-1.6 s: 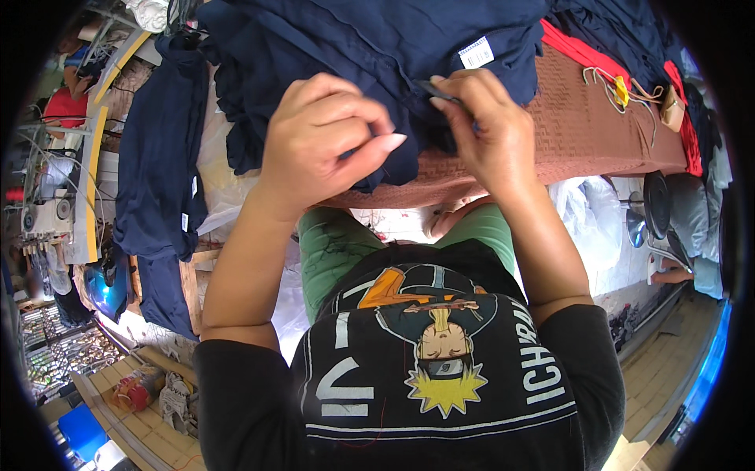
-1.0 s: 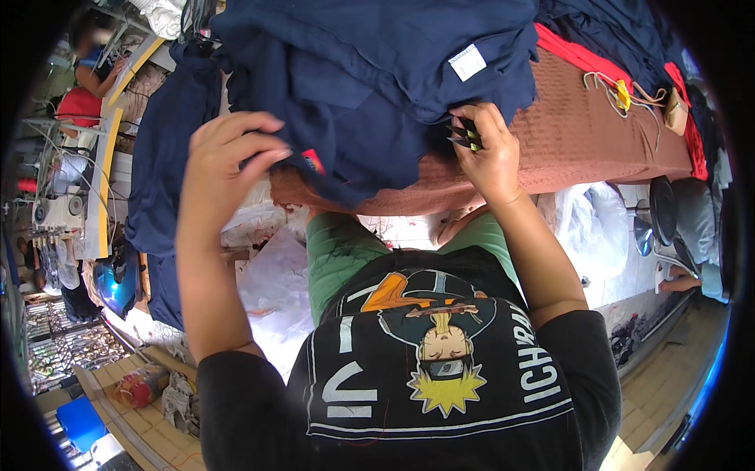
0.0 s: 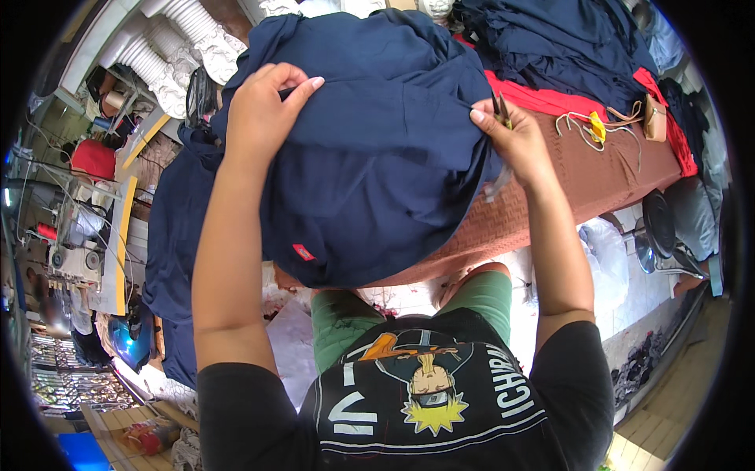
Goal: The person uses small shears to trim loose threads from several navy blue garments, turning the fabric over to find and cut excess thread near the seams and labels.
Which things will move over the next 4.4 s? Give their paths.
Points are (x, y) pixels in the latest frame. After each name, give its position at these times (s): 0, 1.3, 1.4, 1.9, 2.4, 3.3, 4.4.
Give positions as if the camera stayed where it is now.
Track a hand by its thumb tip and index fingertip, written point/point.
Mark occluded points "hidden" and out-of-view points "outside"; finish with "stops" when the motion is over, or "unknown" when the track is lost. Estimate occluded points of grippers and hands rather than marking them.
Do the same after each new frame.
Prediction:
small thread shears: (501, 112) (434, 126) (429, 124) (435, 121) (456, 97) hidden (494, 65)
navy shirt with red label: (372, 147) (378, 146) (378, 146) (378, 146) (378, 146) (327, 93) (358, 117)
left hand: (315, 80)/(303, 84) (412, 76)/(408, 74) (411, 77)/(408, 73) (400, 60)/(396, 64) (362, 146)/(382, 144) (153, 4)/outside (401, 204)/(398, 183)
right hand: (471, 115)/(471, 113) (428, 128)/(431, 120) (424, 128)/(428, 118) (430, 125)/(434, 117) (447, 99)/(452, 91) unknown

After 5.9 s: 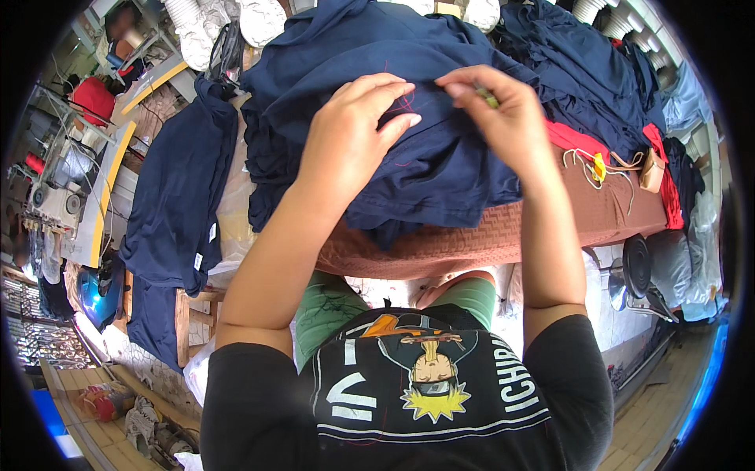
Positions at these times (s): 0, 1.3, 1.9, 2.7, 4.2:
small thread shears: (484, 94) (448, 117) (438, 127) (432, 119) (417, 162)
navy shirt with red label: (395, 77) (397, 102) (400, 105) (393, 102) (392, 121)
left hand: (402, 117)/(404, 88) (396, 131)/(395, 116) (391, 125)/(392, 116) (389, 125)/(390, 115) (375, 157)/(372, 156)
right hand: (459, 89)/(450, 79) (434, 125)/(442, 108) (427, 133)/(436, 119) (423, 125)/(434, 113) (406, 172)/(412, 155)

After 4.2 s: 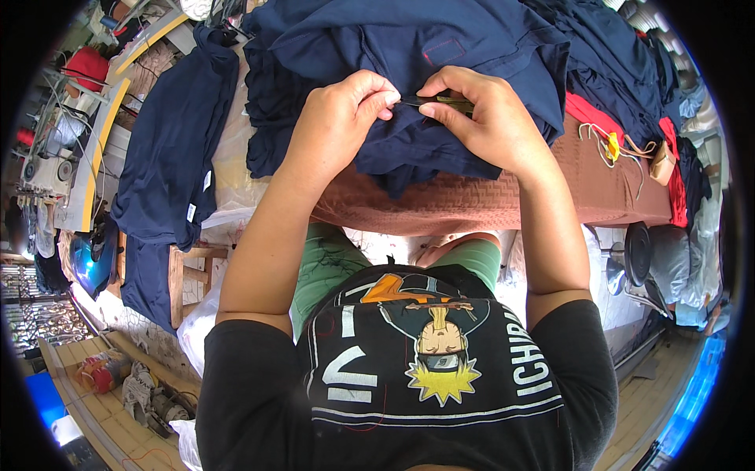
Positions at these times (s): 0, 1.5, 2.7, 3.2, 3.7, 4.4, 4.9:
small thread shears: (439, 102) outside (433, 38) (439, 43) (449, 37) (431, 180) (511, 238)
navy shirt with red label: (413, 59) (402, 44) (396, 59) (400, 64) (419, 73) (419, 73) (439, 68)
left hand: (392, 95)/(387, 95) (290, 50)/(284, 43) (386, 75)/(382, 56) (376, 55)/(378, 50) (395, 98)/(387, 105) (194, 144)/(203, 121) (346, 33)/(312, 5)
right hand: (426, 112)/(434, 96) outside (414, 42)/(426, 34) (418, 48)/(429, 36) (430, 44)/(443, 28) (408, 188)/(398, 158) (486, 250)/(478, 226)

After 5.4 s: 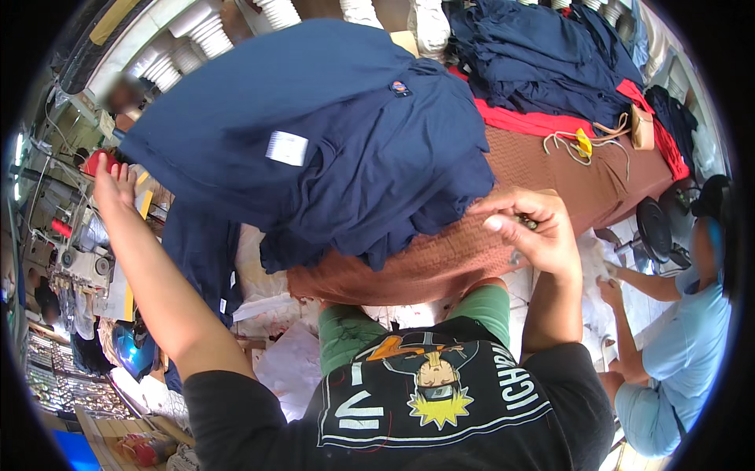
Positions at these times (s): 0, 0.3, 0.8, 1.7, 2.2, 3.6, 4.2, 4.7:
small thread shears: (524, 220) (468, 89) outside (406, 91) (470, 192) (438, 160) (469, 152) (442, 179)
navy shirt with red label: (277, 112) (310, 83) (267, 58) (338, 137) (354, 133) (349, 148) (370, 138) (361, 146)
left hand: (101, 155)/(105, 155) (223, 130)/(224, 113) (176, 102)/(180, 95) (377, 112)/(382, 70) (394, 170)/(405, 147) (405, 141)/(402, 145) (360, 222)/(372, 192) (397, 169)/(396, 162)
right hand: (486, 225)/(478, 212) (449, 93)/(440, 86) outside (384, 102)/(388, 89) (444, 212)/(445, 214) (439, 167)/(439, 158) (459, 158)/(464, 144) (414, 183)/(416, 187)

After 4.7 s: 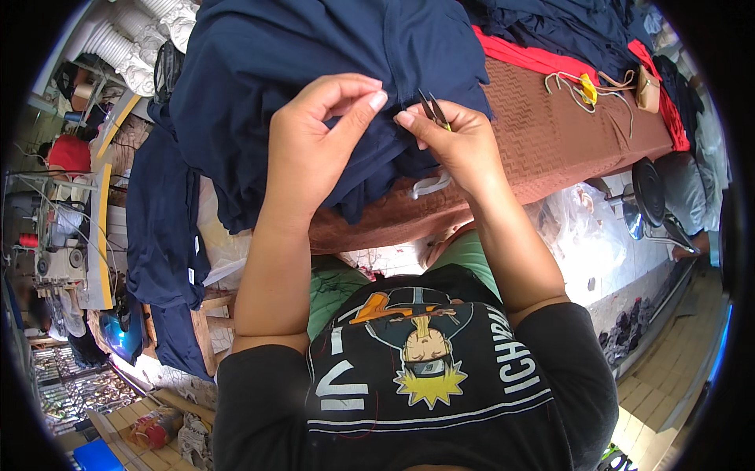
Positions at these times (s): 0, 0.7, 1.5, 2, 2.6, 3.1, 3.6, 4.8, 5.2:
small thread shears: (435, 113) (436, 122) (449, 107) (431, 116) (399, 134) (398, 134) (401, 132) (401, 89) (385, 97)
navy shirt with red label: (324, 71) (329, 75) (320, 83) (313, 87) (313, 98) (315, 97) (315, 96) (289, 66) (288, 69)
left hand: (375, 100)/(374, 90) (387, 122)/(385, 111) (360, 138)/(338, 123) (361, 129)/(355, 120) (363, 149)/(360, 141) (366, 151)/(363, 143) (367, 151)/(364, 143) (292, 91)/(315, 90) (293, 106)/(329, 99)
right hand: (398, 117)/(401, 122) (428, 130)/(434, 105) (429, 112)/(445, 86) (420, 126)/(427, 101) (397, 143)/(395, 125) (397, 144)/(395, 125) (398, 142)/(396, 124) (389, 96)/(382, 73) (385, 105)/(376, 84)

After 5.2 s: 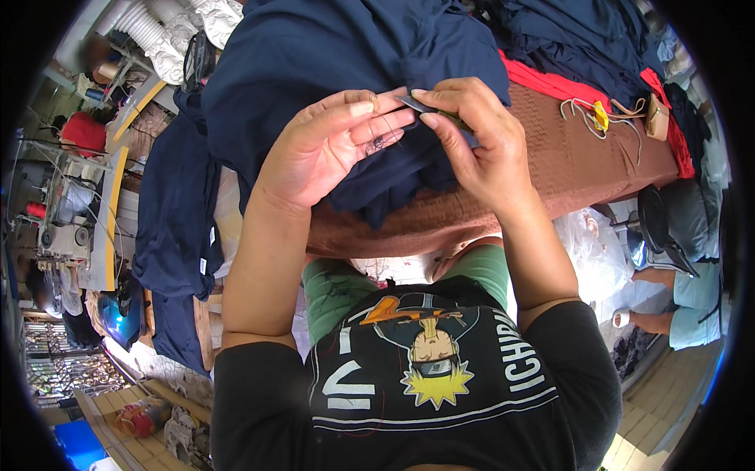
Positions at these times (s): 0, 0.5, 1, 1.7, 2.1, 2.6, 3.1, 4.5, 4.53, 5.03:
small thread shears: (429, 110) (515, 78) (529, 90) (504, 77) (504, 94) (502, 143) (508, 142) (517, 110) (511, 109) (522, 109)
navy shirt with red label: (348, 71) (390, 83) (369, 93) (356, 82) (365, 75) (363, 80) (362, 94) (388, 77) (383, 79) (381, 79)
left hand: (348, 105)/(380, 104) (335, 155)/(356, 153) (411, 74)/(415, 72) (429, 154)/(437, 136) (450, 128)/(443, 94) (437, 145)/(439, 102) (435, 157)/(437, 113) (386, 21)/(375, 9) (385, 35)/(374, 19) (318, 93)/(312, 96)
right hand: (427, 117)/(424, 96) (506, 90)/(503, 60) (503, 87)/(507, 80) (471, 67)/(467, 78) (471, 81)/(461, 97) (456, 133)/(459, 114) (483, 146)/(495, 125) (497, 99)/(495, 102) (490, 98)/(488, 100) (495, 94)/(494, 96)

